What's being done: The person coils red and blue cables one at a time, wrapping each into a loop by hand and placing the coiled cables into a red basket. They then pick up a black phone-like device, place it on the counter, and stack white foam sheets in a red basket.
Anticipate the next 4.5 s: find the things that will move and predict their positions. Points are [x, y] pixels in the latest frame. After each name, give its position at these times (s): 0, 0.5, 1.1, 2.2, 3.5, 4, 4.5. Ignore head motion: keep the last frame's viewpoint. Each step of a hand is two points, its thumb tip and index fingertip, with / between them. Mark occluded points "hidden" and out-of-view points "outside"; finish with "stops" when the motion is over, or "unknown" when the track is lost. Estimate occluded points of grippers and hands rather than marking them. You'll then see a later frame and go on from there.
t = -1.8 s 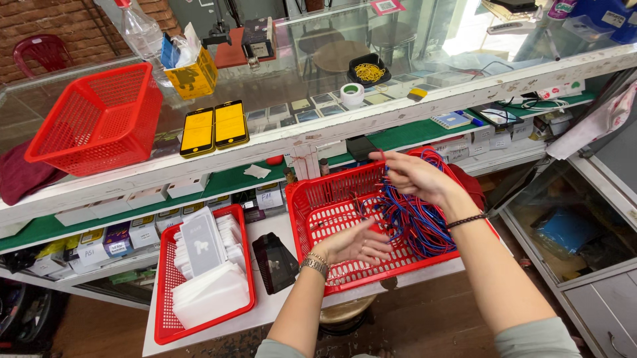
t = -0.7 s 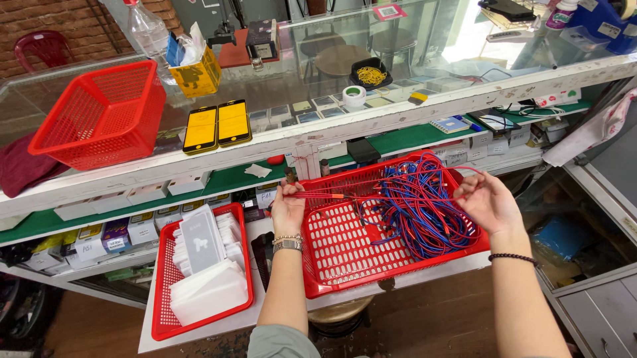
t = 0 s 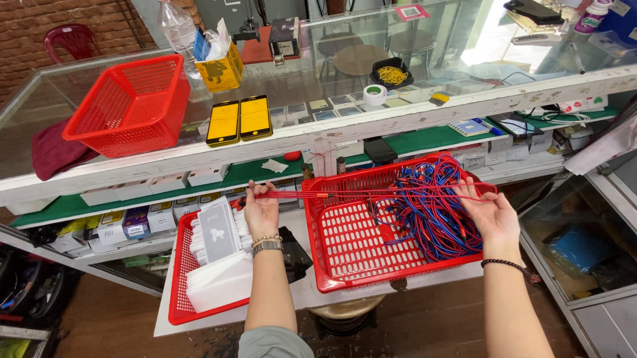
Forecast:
red cable: [373, 194] [368, 247] [386, 200] hidden hidden hidden hidden
left hand: [246, 189]/[251, 183] [345, 182]/[359, 178] [374, 162]/[383, 167] [369, 204]/[373, 207] [269, 251]/[274, 251] [243, 241]/[223, 240] [246, 213]/[252, 212]
right hand: [498, 193]/[492, 193] [433, 154]/[440, 166] [387, 213]/[389, 187] [401, 202]/[410, 180] [302, 271]/[322, 243] [300, 245]/[313, 224] [266, 244]/[265, 243]

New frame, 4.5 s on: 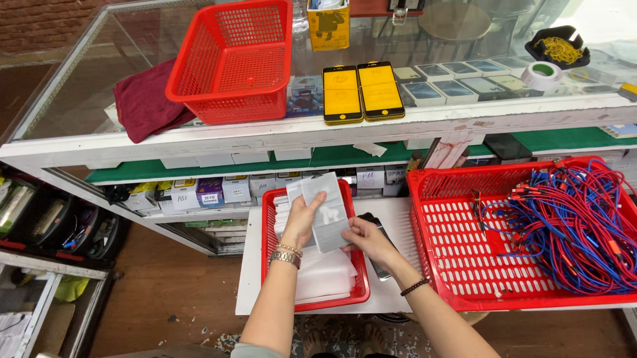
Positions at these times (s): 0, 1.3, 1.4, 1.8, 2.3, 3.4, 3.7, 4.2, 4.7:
white foam sleeve: hidden [312, 219] [311, 218] [325, 202] [331, 251] [319, 269] hidden hidden hidden
white foam sleeve: hidden hidden hidden hidden [308, 201] [309, 208] [320, 200] [338, 214] [339, 226]
black screen protector: hidden [313, 219] [311, 218] [325, 202] [376, 180] hidden hidden hidden hidden
black screen protector: hidden hidden hidden hidden hidden [310, 208] [321, 200] [341, 211] [341, 222]
left hand: [325, 195]/[328, 193] [307, 219]/[291, 217] [303, 215]/[290, 215] [319, 188]/[323, 187] [343, 240]/[338, 239] [299, 205]/[297, 195] [318, 198]/[320, 193] [337, 220]/[337, 216] [340, 221]/[339, 223]
right hand: [343, 231]/[340, 229] [374, 233]/[382, 208] [366, 217]/[374, 201] [335, 223]/[333, 217] [398, 164]/[397, 160] [341, 222]/[344, 206] [339, 217]/[340, 217] [357, 197]/[353, 196] [363, 184]/[362, 190]

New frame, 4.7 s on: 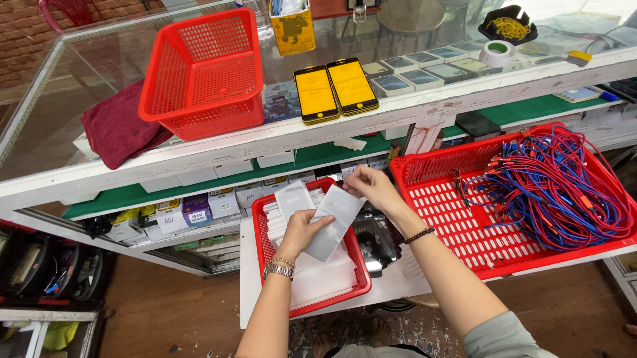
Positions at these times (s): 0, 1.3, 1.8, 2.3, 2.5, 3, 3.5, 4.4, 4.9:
white foam sleeve: [331, 223] [311, 257] [317, 265] [317, 265] hidden hidden hidden hidden hidden
white foam sleeve: hidden [299, 208] [301, 214] [302, 214] [298, 205] [325, 224] [311, 262] hidden hidden
white foam sleeve: hidden hidden hidden hidden hidden hidden [298, 207] [287, 202] [314, 211]
black screen protector: [333, 219] [379, 222] hidden hidden hidden hidden hidden hidden hidden
black screen protector: hidden hidden [301, 214] [302, 214] [297, 205] [325, 191] [376, 237] hidden hidden
black screen protector: hidden hidden hidden hidden hidden hidden hidden [287, 202] [315, 207]
left hand: [332, 218]/[331, 220] [324, 246]/[312, 230] [303, 218]/[279, 214] [296, 206]/[286, 202] [289, 189]/[288, 182] [331, 218]/[329, 216] [297, 217]/[282, 216] [273, 189]/[275, 184] [315, 198]/[319, 196]
right hand: [349, 179]/[349, 185] [377, 198]/[383, 185] [362, 217]/[369, 199] [331, 212]/[335, 198] [322, 223]/[319, 219] [333, 178]/[332, 176] [369, 224]/[374, 207] [315, 216]/[319, 196] [333, 190]/[330, 186]

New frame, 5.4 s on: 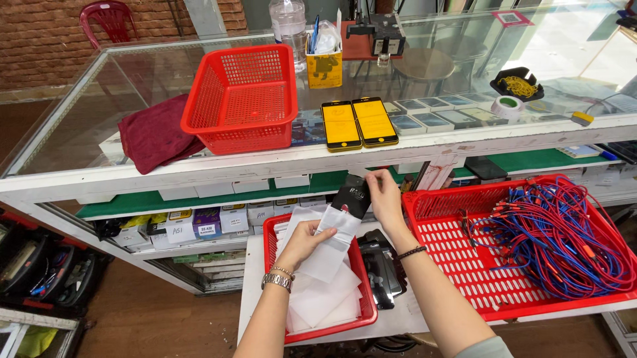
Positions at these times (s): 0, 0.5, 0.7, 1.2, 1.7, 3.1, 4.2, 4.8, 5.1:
small red basket of white sleeves: [318, 272] [318, 272] [318, 272] [318, 272] [318, 272] [318, 272] [318, 272] [310, 274] [305, 273]
white foam sleeve: [328, 244] [322, 289] [323, 297] hidden hidden hidden hidden hidden hidden
white foam sleeve: hidden [302, 235] [303, 234] [298, 232] [322, 230] [306, 294] hidden hidden hidden
white foam sleeve: hidden hidden hidden [318, 238] hidden [318, 217] [298, 254] [291, 251] [291, 251]
black screen protector: [351, 199] [389, 217] [382, 263] hidden hidden hidden hidden hidden hidden
black screen protector: hidden hidden [303, 234] [297, 232] [316, 216] hidden hidden hidden hidden
black screen protector: hidden hidden hidden hidden hidden [317, 218] [390, 307] [380, 279] hidden
left hand: [335, 231]/[338, 231] [330, 276]/[324, 268] [313, 251]/[302, 250] [306, 231]/[295, 223] [318, 222]/[321, 220] [311, 216]/[308, 208] [304, 254]/[272, 229] [371, 295]/[364, 276] [357, 304]/[353, 286]
right hand: [368, 176]/[368, 175] [394, 206]/[401, 194] [377, 254]/[393, 229] [364, 242]/[378, 224] [337, 238]/[336, 232] [338, 241]/[340, 232] [392, 278]/[405, 272] [375, 309]/[403, 297] [384, 298]/[402, 273]

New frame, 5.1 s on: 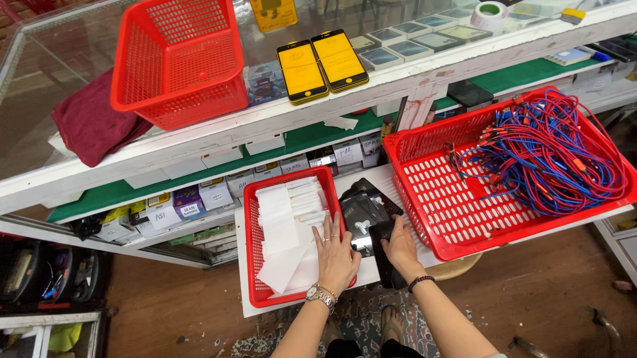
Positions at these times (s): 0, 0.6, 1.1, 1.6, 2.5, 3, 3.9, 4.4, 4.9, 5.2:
stack of black screen protectors: [370, 221] [366, 209] [368, 220] [381, 219] [353, 208] [373, 216] [390, 219] [387, 199] [300, 182] [290, 183]
left hand: [355, 253]/[350, 238] [350, 221]/[334, 231] [358, 225]/[352, 223] [368, 227]/[359, 210] [354, 191]/[347, 175] [359, 214]/[358, 200] [370, 228]/[365, 217] [368, 211]/[351, 197] [308, 190]/[288, 177] [309, 195]/[304, 185]
right hand: [382, 242]/[396, 215] [361, 218]/[376, 190] [362, 224]/[375, 214] [373, 233]/[383, 214] [356, 206]/[364, 187] [364, 224]/[377, 207] [375, 231]/[384, 213] [372, 219]/[375, 196] [313, 194]/[311, 180] [319, 203]/[321, 181]

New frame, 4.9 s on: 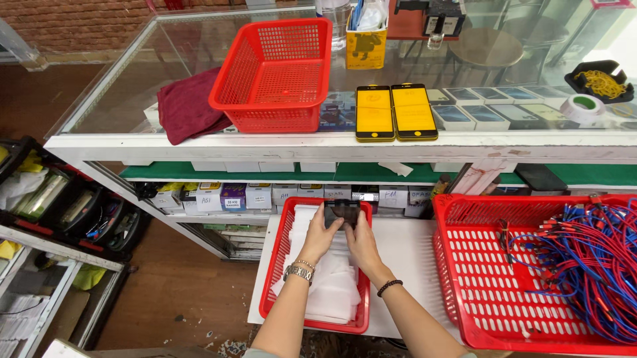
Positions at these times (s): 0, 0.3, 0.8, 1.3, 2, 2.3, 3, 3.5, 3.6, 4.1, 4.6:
stack of black screen protectors: [341, 214] [339, 219] [350, 227] [366, 237] [351, 242] [334, 206] [335, 214] [327, 209] [326, 210] [351, 206] [368, 205]
left hand: [342, 220]/[327, 201] [341, 225]/[339, 214] [346, 219]/[355, 216] [363, 229]/[372, 225] [347, 236]/[354, 232] [338, 216]/[334, 206] [353, 221]/[308, 196] [337, 197]/[312, 198] [325, 191]/[305, 200] [344, 194]/[341, 193] [382, 206]/[369, 189]
right hand: [345, 225]/[348, 211] [348, 236]/[356, 214] [362, 217]/[358, 221] [376, 222]/[368, 224] [381, 204]/[367, 212] [351, 213]/[352, 200] [349, 224]/[351, 207] [336, 243]/[353, 208] [337, 238]/[353, 203] [356, 238]/[372, 204] [412, 212]/[379, 224]

